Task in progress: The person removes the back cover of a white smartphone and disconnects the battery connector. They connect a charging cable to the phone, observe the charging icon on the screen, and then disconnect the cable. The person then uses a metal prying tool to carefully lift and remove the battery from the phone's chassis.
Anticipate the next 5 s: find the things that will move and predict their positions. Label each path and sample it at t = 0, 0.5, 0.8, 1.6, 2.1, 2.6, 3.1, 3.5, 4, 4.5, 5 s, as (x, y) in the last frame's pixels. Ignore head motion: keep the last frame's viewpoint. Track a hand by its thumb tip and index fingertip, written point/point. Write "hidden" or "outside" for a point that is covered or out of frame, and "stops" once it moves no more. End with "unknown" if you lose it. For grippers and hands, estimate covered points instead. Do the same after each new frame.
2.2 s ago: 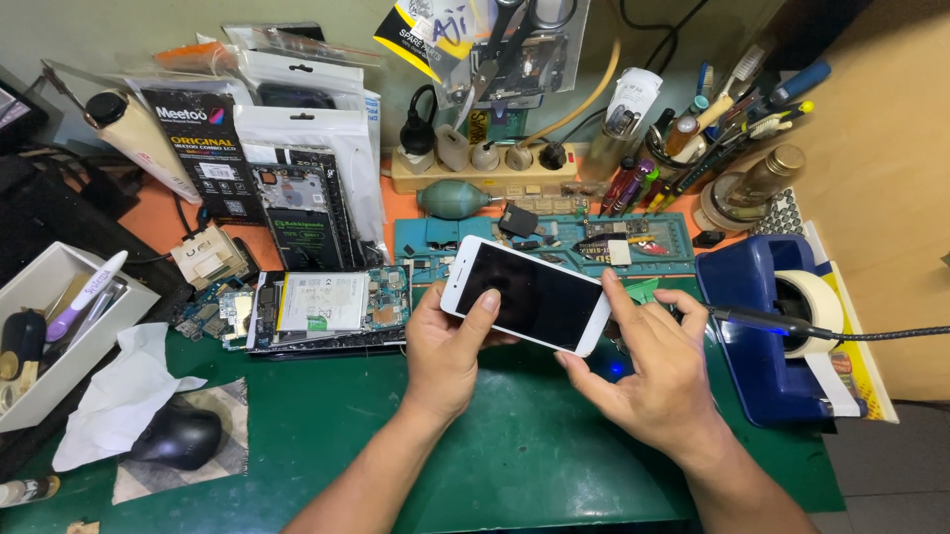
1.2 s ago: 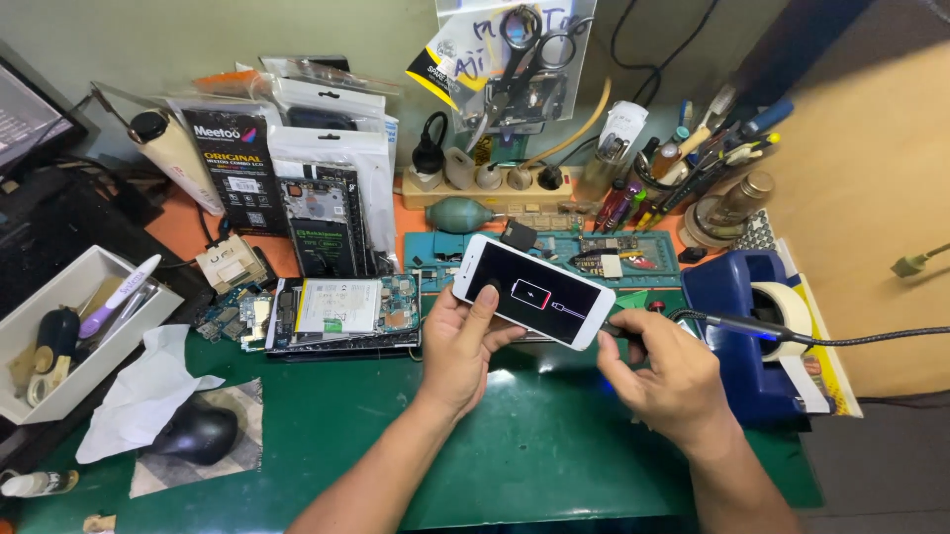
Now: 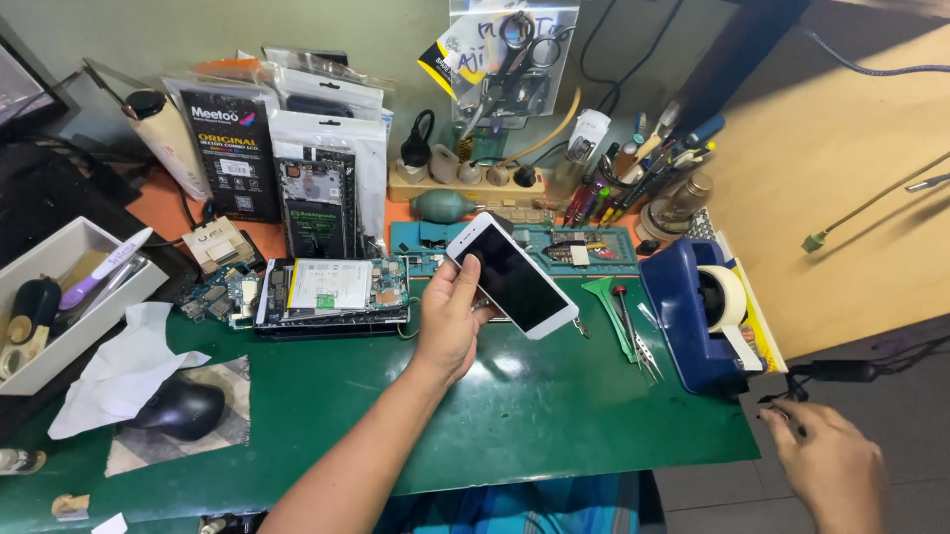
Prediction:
white smartphone: (512, 276) (493, 315) (503, 307) (517, 301) (523, 301) (529, 299) (507, 301) (506, 303) (502, 302) (499, 301) (487, 296)
left hand: (473, 261)/(483, 252) (488, 266)/(504, 243) (475, 264)/(527, 255) (482, 264)/(544, 281) (499, 275)/(544, 290) (515, 283)/(545, 289) (463, 268)/(533, 271) (473, 284)/(521, 273) (460, 272)/(525, 270) (499, 293)/(520, 272) (481, 286)/(499, 262)
right hand: (770, 417)/(777, 409) (641, 315)/(647, 297) (574, 287)/(586, 296) (546, 349)/(566, 345) (541, 347)/(564, 345) (535, 345)/(565, 344) (538, 306)/(542, 302) (527, 308)/(534, 303) (534, 303)/(537, 299) stops

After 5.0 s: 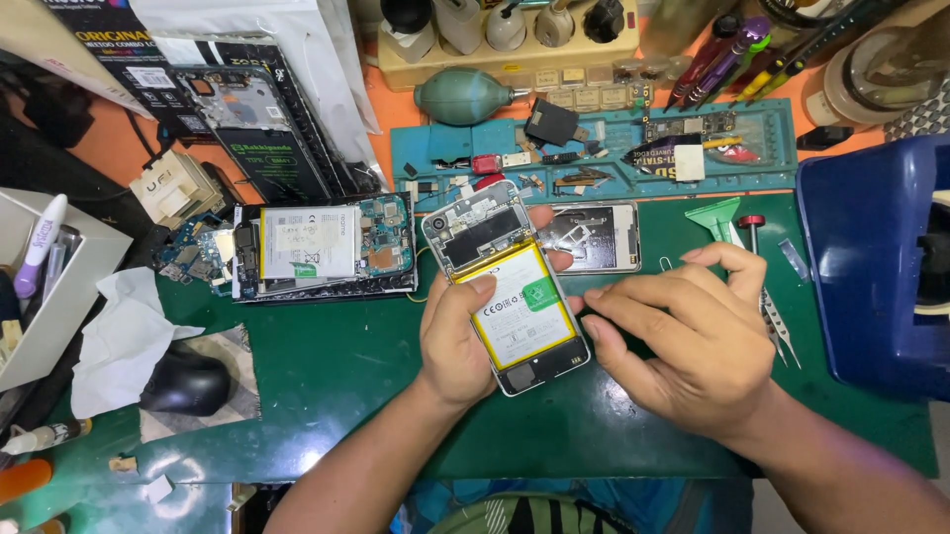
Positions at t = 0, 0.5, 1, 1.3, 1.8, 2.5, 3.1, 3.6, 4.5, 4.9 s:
white smartphone: (506, 289) (522, 300) (526, 301) (523, 297) (521, 300) (519, 302) (522, 304) (527, 301) (533, 315) (528, 309)
left hand: (493, 280)/(531, 221) (468, 298)/(547, 246) (490, 300)/(543, 236) (498, 314)/(520, 222) (492, 299)/(531, 231) (423, 281)/(566, 236) (420, 290)/(570, 244) (469, 282)/(552, 238) (464, 304)/(575, 256) (554, 310)/(549, 237)
right hand: (587, 308)/(593, 307) (552, 318)/(560, 311) (557, 317)/(561, 313) (551, 321)/(555, 311) (549, 323)/(553, 310) (563, 339)/(572, 321) (565, 344)/(571, 327) (554, 319)/(558, 313) (579, 324)/(593, 334) (570, 319)/(577, 319)

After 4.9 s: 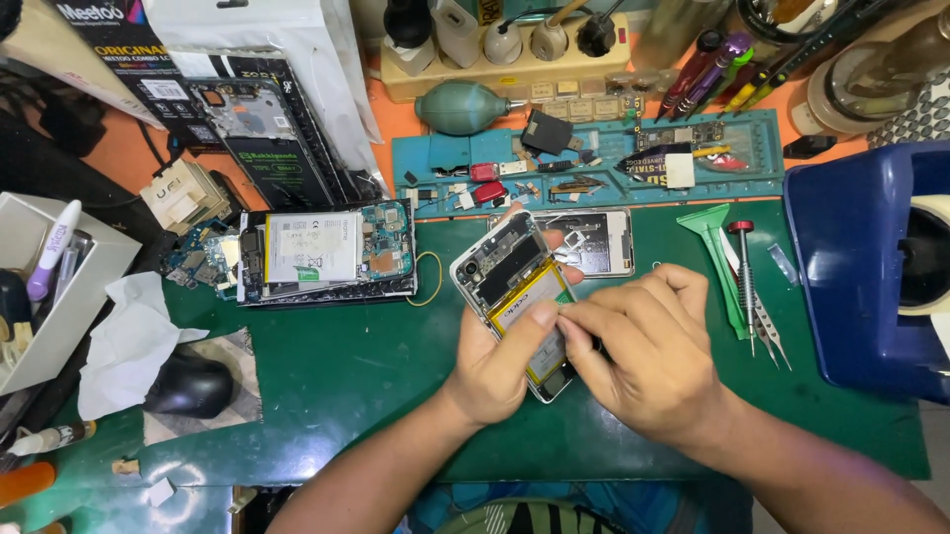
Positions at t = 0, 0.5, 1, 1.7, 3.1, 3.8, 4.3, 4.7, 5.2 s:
white smartphone: (522, 307) (530, 321) (536, 311) (549, 313) (552, 322) (561, 310) (523, 290) (621, 332) (559, 319)
left hand: (547, 307)/(542, 238) (557, 328)/(509, 231) (567, 317)/(507, 224) (579, 323)/(515, 218) (565, 333)/(532, 248) (584, 320)/(565, 236) (540, 288)/(497, 206) (471, 269)/(599, 307) (539, 291)/(611, 260)
right hand: (562, 316)/(569, 315) (601, 315)/(606, 318) (592, 313)/(599, 313) (618, 305)/(619, 306) (608, 294)/(616, 297) (618, 286)/(621, 295) (603, 287)/(601, 276) (672, 269)/(667, 260) (661, 257)/(664, 226)

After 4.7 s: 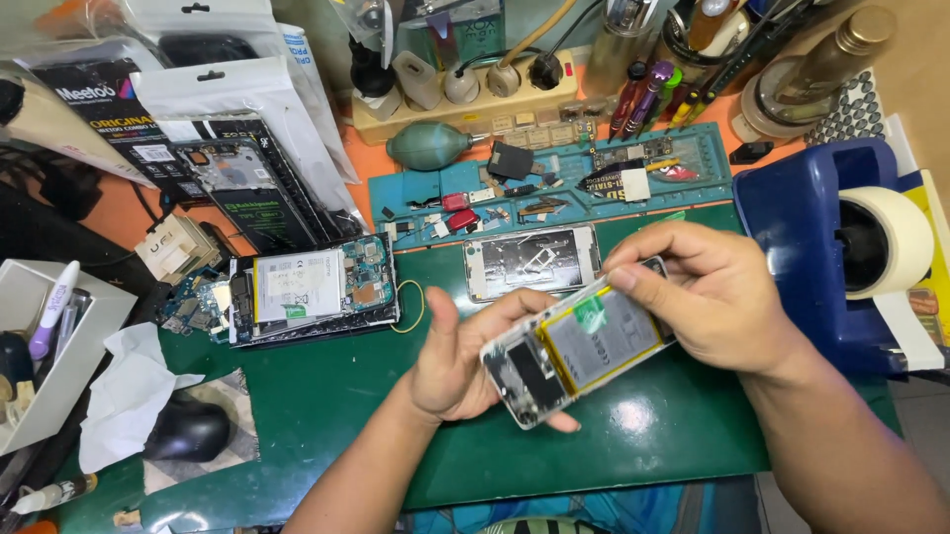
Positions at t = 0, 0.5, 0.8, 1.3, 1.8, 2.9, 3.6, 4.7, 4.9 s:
white smartphone: (579, 340) (524, 333) (486, 308) (487, 312) (484, 309) (468, 289) (468, 294) (460, 303) (461, 304)
metal tweezers: (725, 314) (725, 314) (725, 314) (725, 314) (725, 314) (725, 314) (730, 311) (640, 339) (615, 368)
left hand: (436, 293)/(560, 318) (500, 308)/(568, 274) (459, 300)/(508, 237) (477, 311)/(503, 249) (460, 295)/(504, 240) (450, 278)/(479, 238) (467, 299)/(460, 229) (490, 316)/(481, 258) (488, 314)/(486, 260)
right hand: (620, 277)/(615, 270) (603, 267)/(603, 239) (550, 316)/(546, 309) (532, 315)/(539, 313) (542, 320)/(535, 308) (692, 277)/(728, 288) (708, 289)/(715, 294) (606, 326)/(622, 299) (593, 355)/(590, 319)

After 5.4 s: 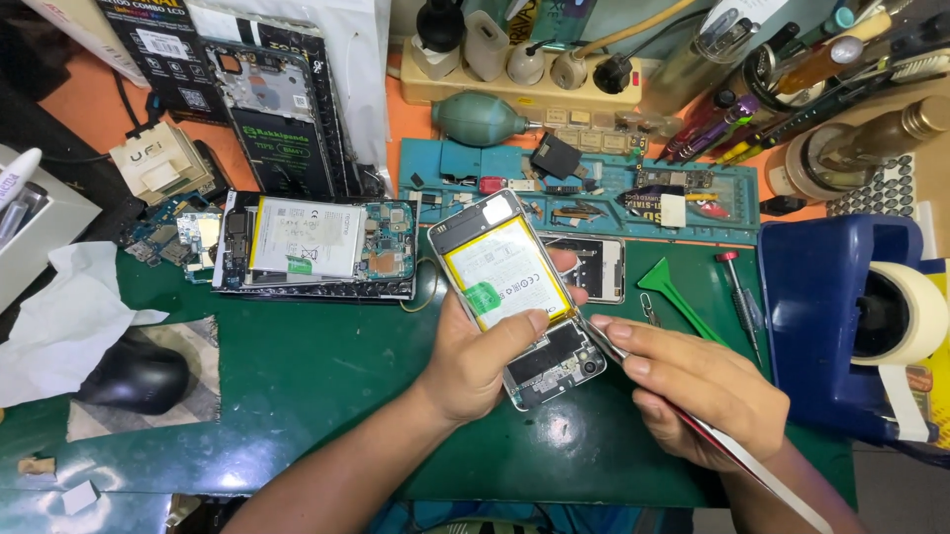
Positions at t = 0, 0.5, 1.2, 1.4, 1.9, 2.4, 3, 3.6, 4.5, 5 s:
white smartphone: (517, 300) (518, 301) (519, 304) (519, 307) (508, 302) (507, 311) (510, 311) (513, 313) (519, 313) (530, 314)
metal tweezers: (705, 427) (701, 431) (696, 436) (696, 435) (659, 419) (643, 418) (632, 419) (658, 425) (853, 423) (704, 285)
left hand: (547, 316)/(549, 258) (546, 316)/(554, 260) (553, 324)/(556, 263) (553, 328)/(557, 266) (551, 322)/(505, 221) (554, 339)/(506, 241) (554, 337)/(501, 236) (560, 341)/(509, 238) (559, 339)/(520, 232) (547, 317)/(549, 250)
right hand: (643, 397)/(629, 364) (641, 398)/(623, 373) (651, 413)/(631, 380) (657, 420)/(640, 386) (629, 411)/(624, 379) (614, 412)/(615, 372) (596, 406)/(599, 376) (624, 410)/(626, 380) (766, 345)/(754, 316) (716, 318)/(729, 304)

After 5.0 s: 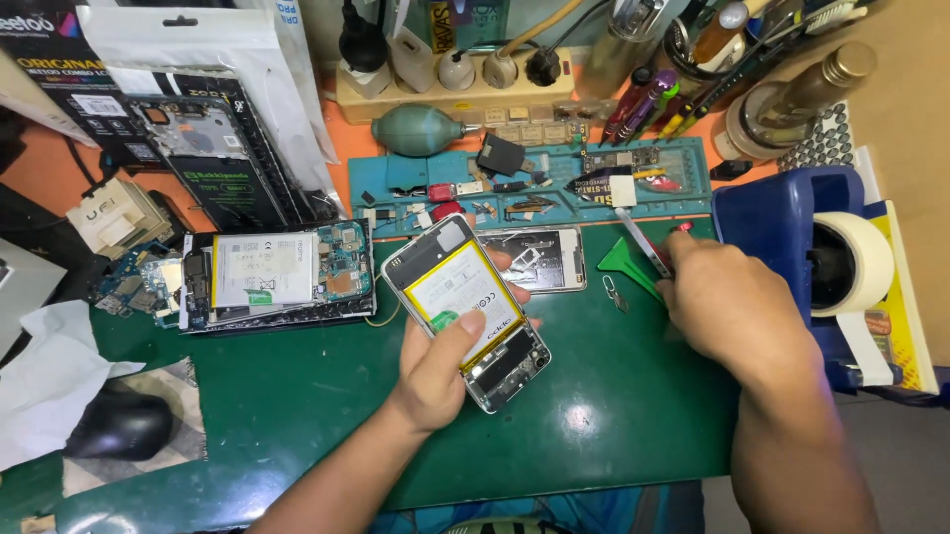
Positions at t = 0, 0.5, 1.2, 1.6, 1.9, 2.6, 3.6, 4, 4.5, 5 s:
white smartphone: (466, 313) (471, 309) (478, 317) (487, 316) (502, 322) (516, 328) (509, 329) (517, 329) (513, 336) (521, 332)
left hand: (479, 314)/(480, 248) (498, 326)/(495, 265) (514, 333)/(463, 242) (523, 327)/(468, 239) (520, 322)/(483, 250) (519, 326)/(508, 272) (516, 323)/(498, 263) (528, 330)/(521, 273) (515, 329)/(517, 270) (526, 326)/(525, 273)
right hand: (670, 291)/(682, 274) (523, 319)/(526, 309) (547, 317)/(552, 303) (545, 306)/(547, 303) (553, 296)/(558, 296) (559, 297)/(564, 301) (552, 313)/(543, 281) (559, 299)/(559, 296) (547, 313)/(541, 296) (554, 299)/(554, 297)

